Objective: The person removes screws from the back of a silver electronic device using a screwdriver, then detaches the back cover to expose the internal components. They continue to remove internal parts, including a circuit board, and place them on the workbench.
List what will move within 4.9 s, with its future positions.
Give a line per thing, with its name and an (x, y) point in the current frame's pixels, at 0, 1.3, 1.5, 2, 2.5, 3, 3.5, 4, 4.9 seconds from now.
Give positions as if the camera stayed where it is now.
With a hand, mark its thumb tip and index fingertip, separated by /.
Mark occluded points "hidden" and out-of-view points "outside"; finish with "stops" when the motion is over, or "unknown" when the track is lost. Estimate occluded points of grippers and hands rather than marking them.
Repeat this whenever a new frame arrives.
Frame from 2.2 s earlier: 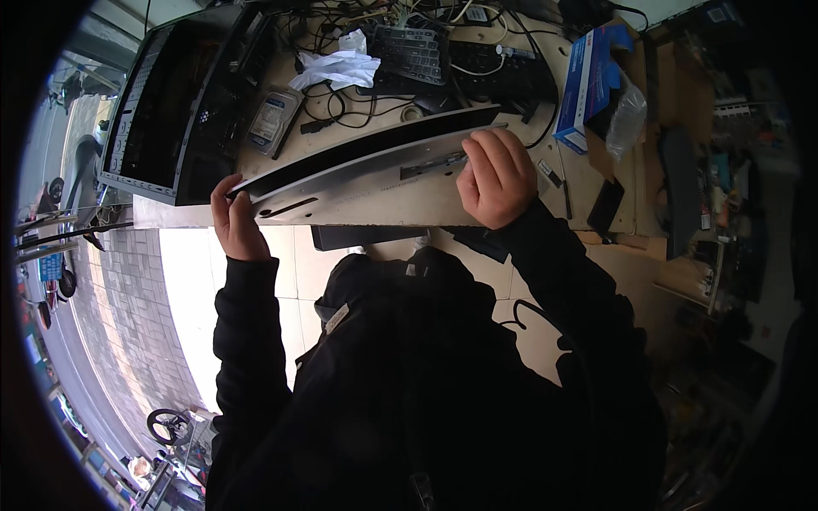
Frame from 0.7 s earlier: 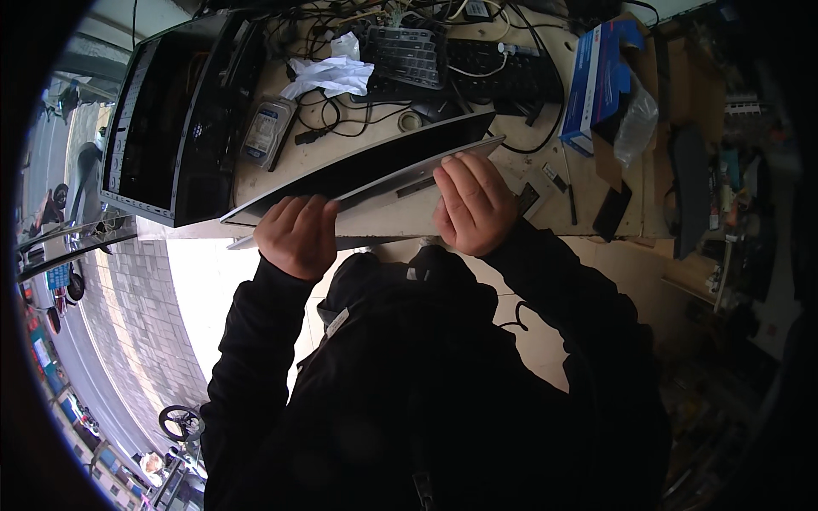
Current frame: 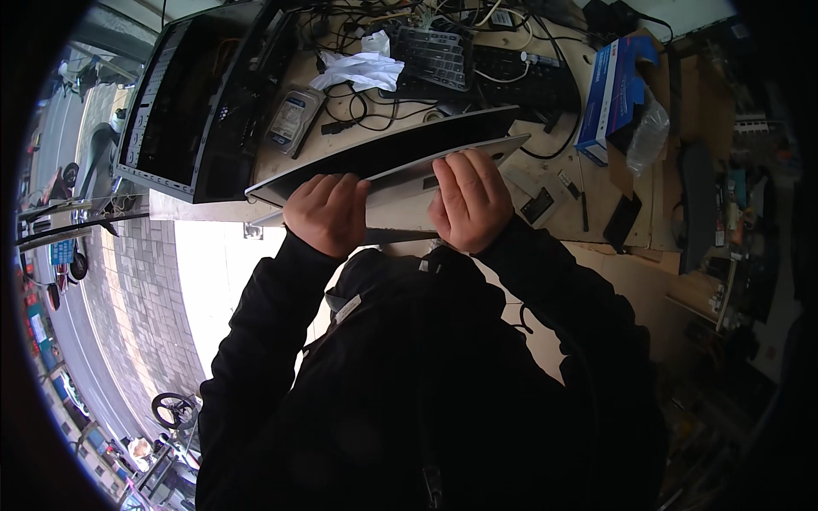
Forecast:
silver laptop bottom cover: (394, 190) (393, 189) (397, 187) (388, 184) (366, 188) (351, 191) (374, 186) (360, 199) (377, 212)
laptop body with screen and circuit boards: (390, 152) (386, 149) (386, 166) (378, 160) (364, 162) (360, 160) (365, 164) (367, 167) (371, 155)
left hand: (363, 182)/(357, 180) (363, 182)/(358, 178) (370, 190)/(366, 184) (372, 190)/(368, 181) (319, 207)/(321, 191) (313, 208)/(317, 188) (311, 208)/(320, 189) (308, 223)/(318, 195) (316, 190)/(318, 191)
right hand: (448, 187)/(443, 160) (461, 184)/(451, 159) (435, 195)/(428, 168) (408, 199)/(399, 172) (401, 202)/(397, 172) (366, 213)/(364, 181) (335, 220)/(328, 202) (392, 209)/(374, 191) (458, 163)/(445, 140)

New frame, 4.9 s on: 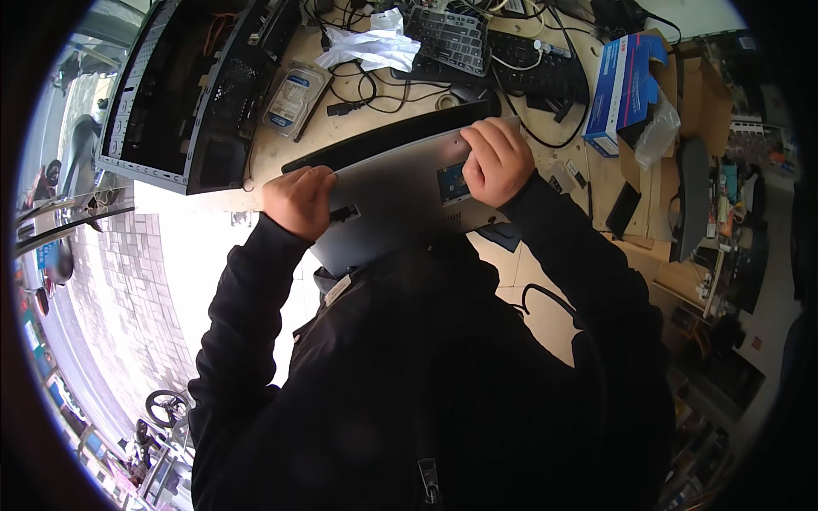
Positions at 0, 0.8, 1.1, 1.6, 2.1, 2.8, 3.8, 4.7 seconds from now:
silver laptop bottom cover: (396, 201) (396, 178) (401, 180) (402, 173) stops
laptop body with screen and circuit boards: (390, 139) (388, 118) (389, 116) hidden hidden hidden hidden hidden
left hand: (327, 176)/(330, 177) (364, 131)/(340, 146) (373, 123)/(350, 134) (380, 117)/(355, 123) (369, 115)/(340, 118) (370, 117)/(344, 119) (381, 114)/(353, 112) (370, 116)/(332, 119)
right hand: (480, 150)/(470, 127) (412, 137)/(417, 131) (407, 124)/(411, 114) (396, 122)/(413, 114) (388, 120)/(409, 115) (444, 110)/(469, 110) (481, 108)/(499, 110) (481, 106)/(497, 118)

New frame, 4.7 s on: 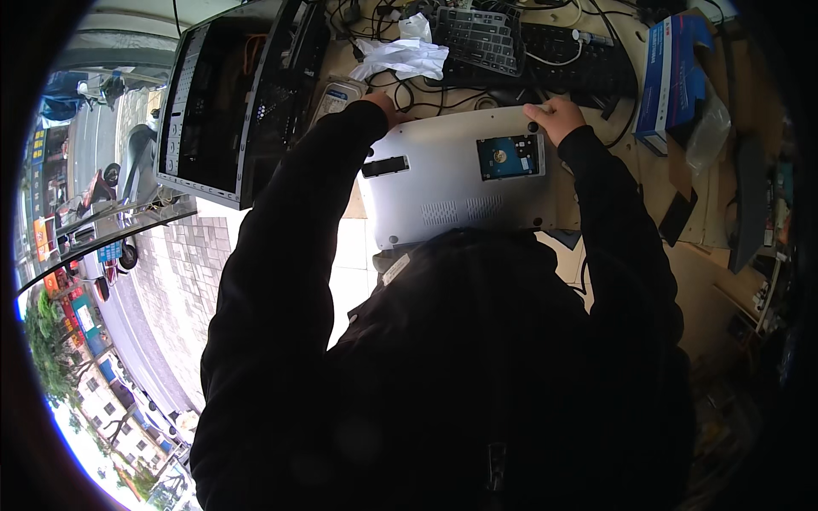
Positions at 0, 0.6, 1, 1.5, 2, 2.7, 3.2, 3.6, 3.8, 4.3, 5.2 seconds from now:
left hand: (414, 121)/(378, 125) (409, 123)/(369, 123) (405, 124)/(369, 123) (359, 117)/(356, 145) (362, 169)/(367, 181) (360, 176)/(363, 186) (356, 158)/(358, 174) (362, 163)/(366, 169) (370, 168)/(374, 176) (368, 170)/(370, 182) (364, 169)/(368, 185)
right hand: (522, 106)/(542, 117) (542, 124)/(551, 150) (542, 134)/(548, 156) (546, 157)/(550, 157) (557, 159)/(555, 159) (562, 160)/(558, 176) (554, 164)/(554, 168) (560, 161)/(557, 158) (571, 175)/(570, 168) (567, 178)/(560, 184) (563, 196)/(560, 203)

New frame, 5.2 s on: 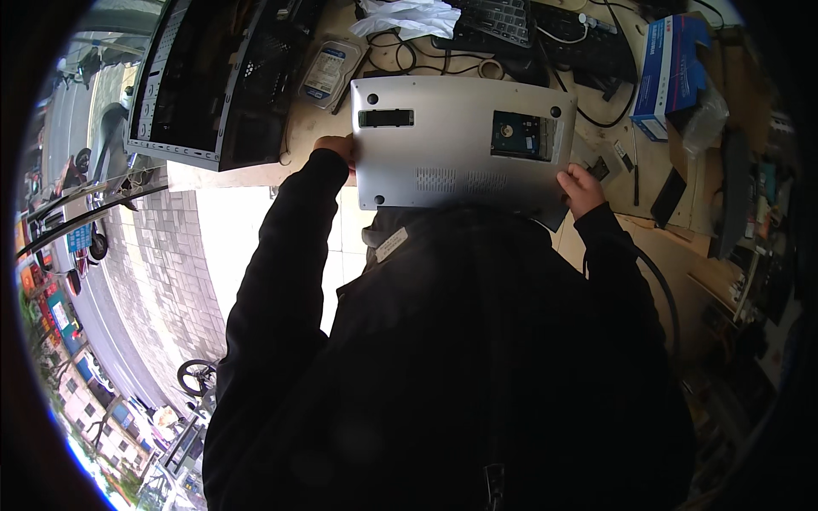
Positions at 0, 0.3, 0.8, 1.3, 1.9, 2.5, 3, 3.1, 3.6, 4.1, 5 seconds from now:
silver laptop bottom cover: (460, 142) (463, 143) (469, 141) (467, 138) (467, 142) (474, 140) (475, 134) (476, 135) (512, 83) (475, 80) (497, 209)
left hand: (352, 138)/(355, 155) (350, 133)/(356, 152) (359, 135)/(360, 147) (365, 138)/(362, 151) (360, 153)/(369, 167) (362, 161)/(360, 171) (359, 162)/(354, 167) (358, 164)/(351, 168) (343, 160)/(350, 170) (357, 161)/(362, 150) (336, 172)/(317, 168)
right hand: (561, 173)/(557, 180) (568, 163)/(557, 166) (572, 163)/(565, 160) (557, 156)/(551, 151) (560, 158)/(556, 157) (556, 166)/(555, 153) (560, 170)/(561, 157) (562, 163)/(563, 150) (613, 139)/(608, 125) (612, 116)/(604, 98) (637, 119)/(640, 111)

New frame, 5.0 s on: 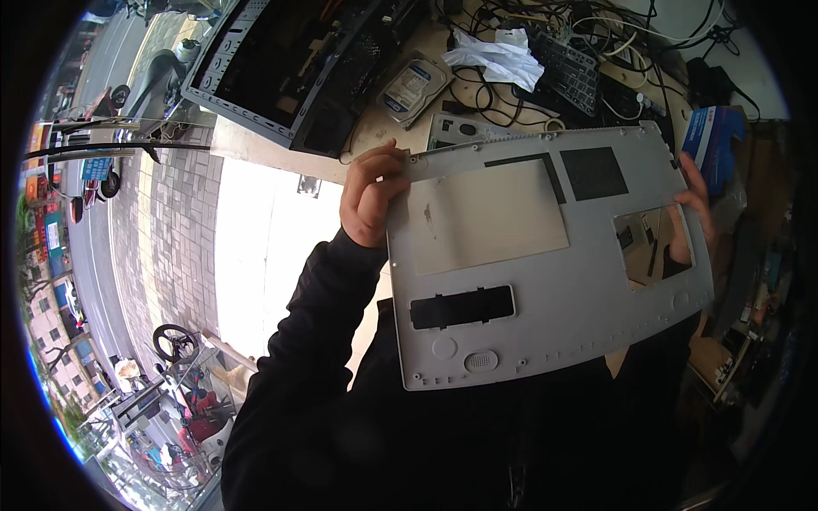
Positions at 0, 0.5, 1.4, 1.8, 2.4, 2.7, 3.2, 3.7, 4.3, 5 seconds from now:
silver laptop bottom cover: (550, 255) (550, 249) (575, 103) (524, 226) (448, 264) (536, 226) (603, 231) (586, 232) (556, 85) (580, 89)
laptop body with screen and circuit boards: (473, 133) (473, 133) (473, 133) (473, 133) (473, 133) (473, 133) (473, 133) (473, 133) (473, 133) (498, 196)
left hand: (414, 186)/(403, 177) (413, 178)/(397, 172) (420, 158)/(419, 128) (427, 101)/(409, 88) (467, 31)/(445, 14) (437, 102)/(388, 87) (349, 121)/(349, 102) (346, 125)/(344, 107) (392, 98)/(392, 82) (416, 236)/(416, 223)
right hand: (673, 200)/(677, 194) (695, 211)/(692, 200) (680, 199)/(680, 189) (702, 188)/(707, 175) (731, 194)/(736, 182) (734, 224)/(744, 201) (729, 264)/(749, 251) (715, 268)/(737, 257) (700, 165)/(706, 141) (658, 130)/(654, 130)

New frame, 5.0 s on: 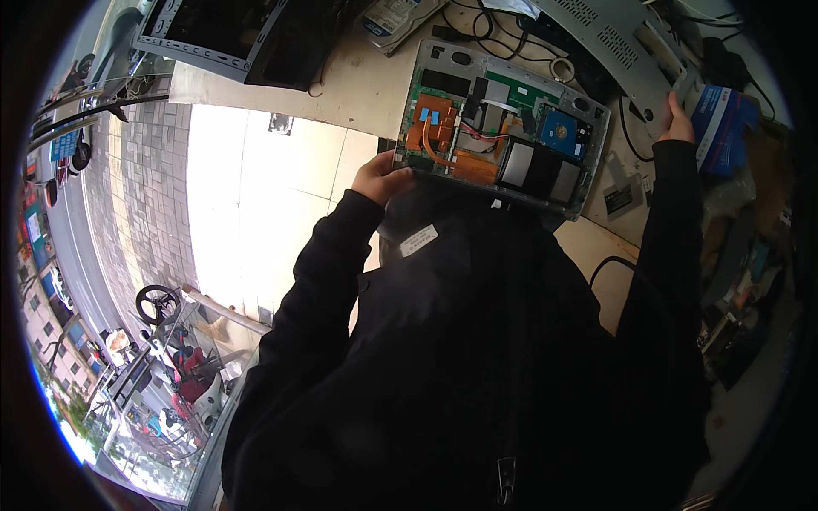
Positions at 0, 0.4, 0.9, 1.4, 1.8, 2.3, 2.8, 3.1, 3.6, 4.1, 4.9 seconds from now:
silver laptop bottom cover: (607, 28) (601, 29) (606, 48) stops
laptop body with screen and circuit boards: (501, 128) (500, 126) (497, 129) (498, 127) (495, 134) (499, 132) (491, 142) (476, 132) (514, 147) (528, 126) (524, 127)
left hand: (408, 169)/(406, 155) (413, 171)/(409, 154) (406, 183)/(408, 160) (377, 156)/(406, 155) (422, 188)/(433, 171) (460, 192)/(465, 172) (426, 205)/(431, 170) (375, 136)/(389, 112) (512, 73)/(517, 69) (553, 78)/(543, 73) (542, 137)/(548, 129)
right hand: (673, 90)/(667, 89) (655, 61)/(650, 62) (677, 113)/(674, 112) (572, 190)/(572, 182) (587, 213)/(582, 212) (571, 220)/(569, 229) (529, 90)/(524, 96) (544, 139)/(526, 138) (496, 207)/(485, 196) (491, 183)/(483, 174) (530, 208)/(516, 204)

